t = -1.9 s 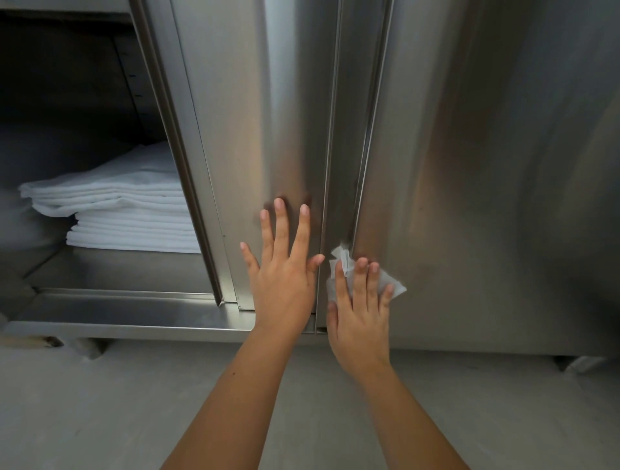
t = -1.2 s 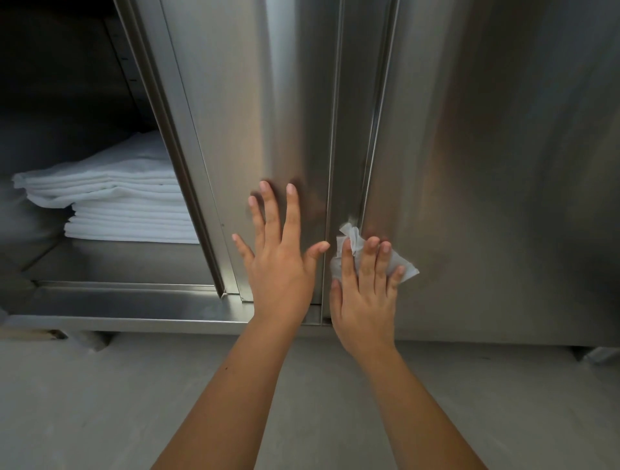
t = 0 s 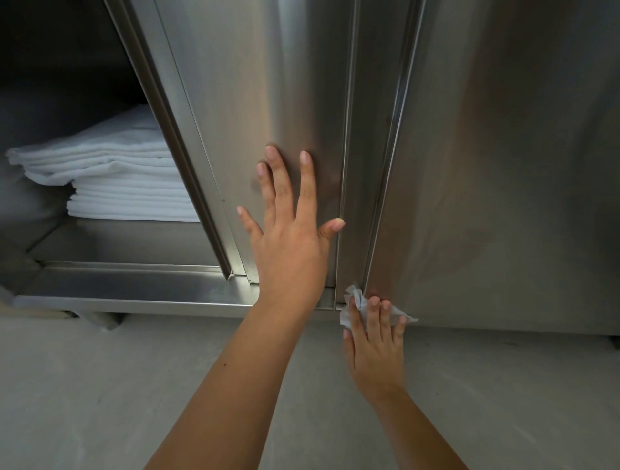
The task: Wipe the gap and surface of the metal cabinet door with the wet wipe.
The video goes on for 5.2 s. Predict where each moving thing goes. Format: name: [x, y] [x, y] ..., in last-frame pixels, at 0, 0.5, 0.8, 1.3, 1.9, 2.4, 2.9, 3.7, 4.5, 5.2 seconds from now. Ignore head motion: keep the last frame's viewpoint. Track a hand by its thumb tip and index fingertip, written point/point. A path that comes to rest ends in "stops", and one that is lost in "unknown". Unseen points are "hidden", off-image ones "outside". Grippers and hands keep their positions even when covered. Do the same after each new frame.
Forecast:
white wet wipe: [374, 311] [380, 286] [389, 255] [413, 169] outside hidden hidden hidden hidden hidden
left hand: [336, 213]/[301, 154] [337, 213]/[296, 153] [338, 212]/[303, 151] [340, 177]/[297, 102] unknown
right hand: [351, 325]/[362, 293] [350, 298]/[367, 265] [354, 271]/[373, 228] [367, 192]/[403, 121] outside unknown

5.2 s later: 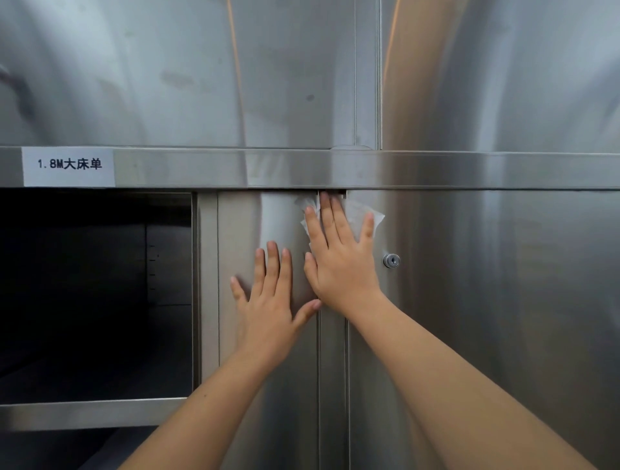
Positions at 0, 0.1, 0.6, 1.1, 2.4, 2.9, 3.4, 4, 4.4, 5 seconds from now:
white wet wipe: [340, 220] [339, 223] [337, 257] [338, 297] [338, 241] [340, 276] [342, 335] [340, 415] outside outside
left hand: [318, 296]/[280, 246] [311, 301]/[279, 253] [296, 307]/[281, 265] [286, 324]/[282, 280] [286, 323]/[281, 279] [279, 362]/[269, 322] [291, 420]/[278, 374] outside/[278, 458] outside outside
right hand: [313, 248]/[316, 208] [314, 255]/[318, 212] [315, 291]/[321, 247] [315, 329]/[323, 287] [286, 265]/[314, 219] [291, 303]/[318, 262] [294, 359]/[321, 316] [298, 437]/[321, 394] outside/[317, 458] outside

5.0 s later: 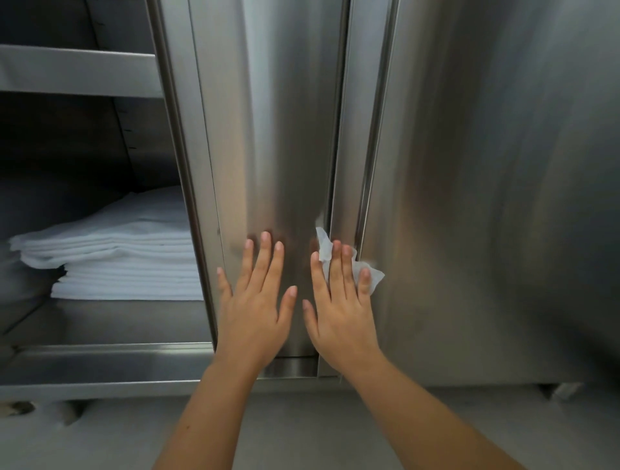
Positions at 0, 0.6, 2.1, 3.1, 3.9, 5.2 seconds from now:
white wet wipe: [346, 265] [350, 243] [334, 361] [351, 237] [338, 320] [347, 278]
left hand: [291, 284]/[274, 238] [282, 323]/[270, 283] [284, 321]/[272, 282] [285, 320]/[272, 283] [286, 320]/[271, 284] [295, 315]/[276, 280]
right hand: [309, 293]/[321, 249] [306, 266]/[329, 225] [301, 374]/[312, 339] [309, 260]/[328, 219] [304, 336]/[318, 301] [310, 312]/[320, 265]

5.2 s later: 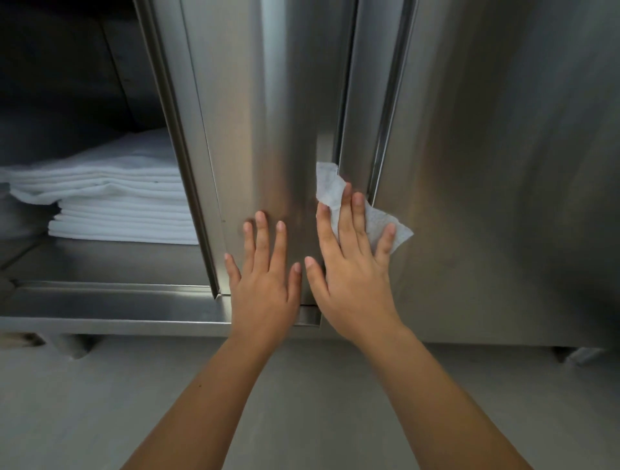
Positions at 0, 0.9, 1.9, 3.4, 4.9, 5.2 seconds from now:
white wet wipe: [358, 214] [381, 222] outside hidden hidden hidden
left hand: [297, 257]/[277, 218] [339, 236]/[330, 198] [605, 89]/[579, 80] unknown
right hand: [313, 252]/[326, 198] [384, 239]/[381, 207] outside unknown

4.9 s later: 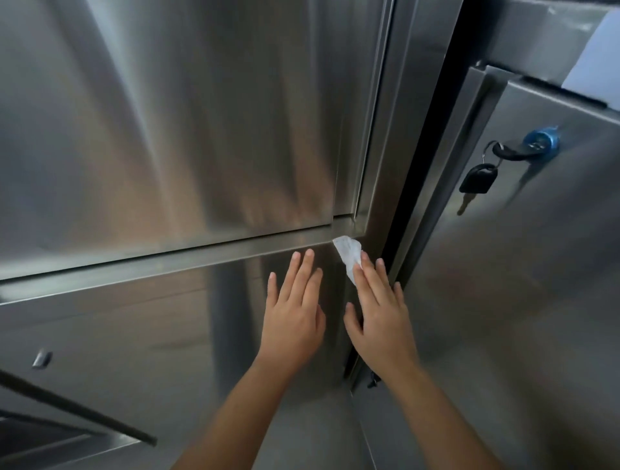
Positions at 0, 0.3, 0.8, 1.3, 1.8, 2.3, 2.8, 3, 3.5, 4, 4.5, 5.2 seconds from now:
white wet wipe: [355, 264] [356, 273] [356, 271] [358, 265] [359, 268] [357, 280] [360, 275] [358, 282] [358, 282] [361, 273] [361, 273] [359, 279]
left hand: [308, 306]/[314, 271] [312, 301]/[314, 263] [309, 286]/[313, 261] [312, 288]/[311, 260] stops
right hand: [350, 306]/[357, 265] [336, 297]/[347, 260] [329, 284]/[347, 258] [324, 276]/[350, 249] [324, 273]/[343, 249] [321, 288]/[343, 262] [321, 283]/[343, 255] [321, 291]/[341, 265] [320, 290]/[341, 263] [322, 281]/[345, 252] [320, 280]/[346, 251] [321, 287]/[343, 261]

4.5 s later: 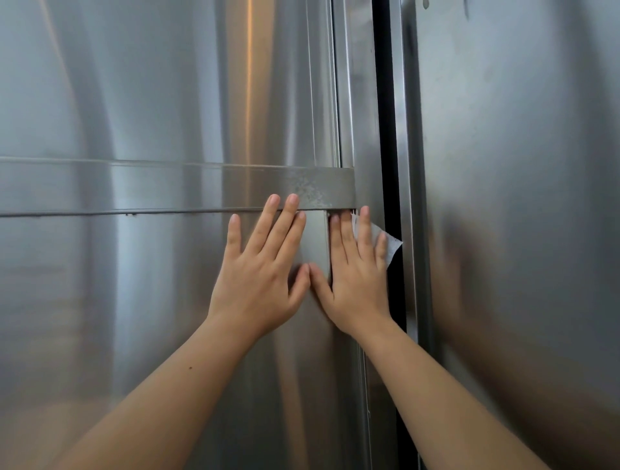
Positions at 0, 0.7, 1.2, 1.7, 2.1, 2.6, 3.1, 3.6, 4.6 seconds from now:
white wet wipe: [365, 237] [365, 256] [364, 232] [365, 272] [367, 307] [368, 350] [369, 396] outside outside
left hand: [303, 262]/[294, 211] [302, 262]/[293, 211] [304, 260]/[294, 211] [307, 296]/[297, 243] [311, 334]/[302, 285] [314, 382]/[308, 334] [315, 438]/[308, 390] outside outside
right hand: [311, 256]/[339, 216] [314, 280]/[339, 236] [312, 251]/[339, 211] [316, 293]/[340, 250] [320, 329]/[343, 285] [326, 375]/[346, 328] [333, 424]/[348, 374] outside/[357, 457] outside

